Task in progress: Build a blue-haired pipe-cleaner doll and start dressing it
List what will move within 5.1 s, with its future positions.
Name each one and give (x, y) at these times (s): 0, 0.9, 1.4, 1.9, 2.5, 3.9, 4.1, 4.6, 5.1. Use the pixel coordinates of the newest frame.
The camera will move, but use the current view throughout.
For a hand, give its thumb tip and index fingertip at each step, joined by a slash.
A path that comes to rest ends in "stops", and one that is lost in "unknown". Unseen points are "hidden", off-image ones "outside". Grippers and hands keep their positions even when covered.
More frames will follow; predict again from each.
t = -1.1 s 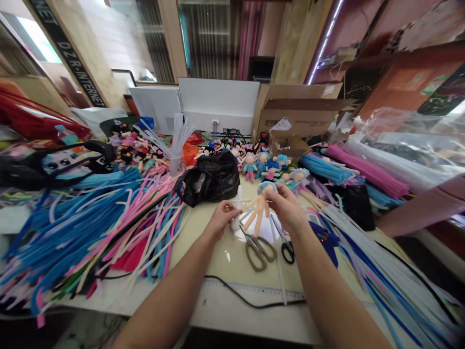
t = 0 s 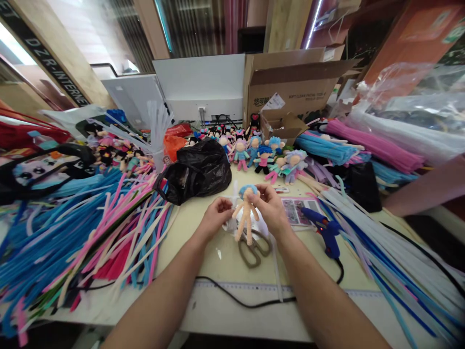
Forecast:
blue-haired pipe-cleaner doll: (247, 206) (271, 233) (277, 219) (266, 206) (248, 209) stops
white pipe-cleaner cross: (235, 203) (275, 175) (312, 177) (308, 179) stops
left hand: (236, 212)/(231, 207) (277, 192)/(271, 187) (306, 183)/(312, 180) (251, 192)/(254, 210) (248, 209)/(243, 211) (248, 210)/(242, 208) (249, 211)/(243, 207) (246, 208)/(248, 203) (248, 212)/(248, 206)
right hand: (249, 193)/(253, 190) (275, 215)/(266, 202) (282, 202)/(275, 191) (271, 195)/(274, 189) (249, 207)/(250, 211) stops

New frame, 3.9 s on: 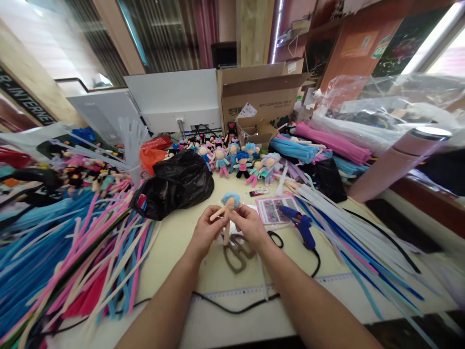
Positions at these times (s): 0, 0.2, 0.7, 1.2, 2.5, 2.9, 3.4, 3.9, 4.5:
left hand: (228, 217)/(223, 215) (228, 217)/(224, 214) (225, 215)/(228, 209) (227, 218)/(229, 212) (228, 218)/(228, 212) (228, 216)/(228, 216) (228, 219)/(227, 224) (226, 216)/(222, 219) (231, 218)/(231, 216)

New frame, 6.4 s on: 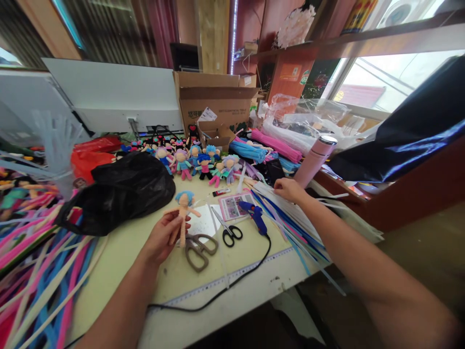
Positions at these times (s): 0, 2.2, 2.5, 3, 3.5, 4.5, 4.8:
blue-haired pipe-cleaner doll: (183, 211) (179, 212) (179, 213) (178, 208) (182, 201) (185, 205) (186, 206)
long white pipe cleaner: hidden (258, 278) (230, 266) (223, 267) stops
blue hot glue gun: (254, 212) (254, 212) (254, 212) (254, 212) (258, 209) (209, 204) (207, 206)
left hand: (185, 217)/(184, 213) (179, 221)/(180, 213) (179, 219)/(179, 213) (179, 214)/(181, 209) (183, 212)/(184, 202) (186, 211)/(186, 213) (188, 213)/(187, 211)
right hand: (276, 190)/(274, 191) (227, 245)/(235, 241) (216, 231)/(223, 231) (261, 227)/(268, 225) (252, 212)/(255, 215) (208, 211)/(212, 214) (207, 213)/(213, 214)

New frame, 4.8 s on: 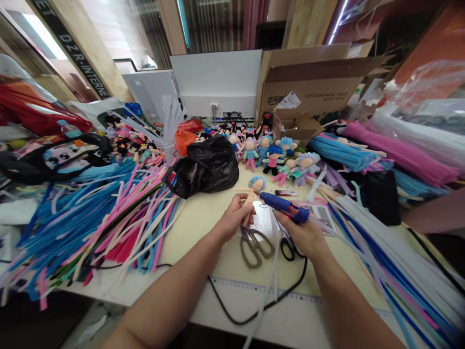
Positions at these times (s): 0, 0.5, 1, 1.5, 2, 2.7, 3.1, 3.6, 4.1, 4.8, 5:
left hand: (254, 204)/(251, 200) (255, 203)/(252, 202) (260, 207)/(256, 205) (259, 207)/(255, 209) stops
right hand: (276, 212)/(280, 215) (278, 210)/(285, 217) (275, 212)/(277, 210) (276, 213)/(281, 214) (275, 212)/(285, 219) (276, 212)/(287, 220) (276, 212)/(288, 220) stops

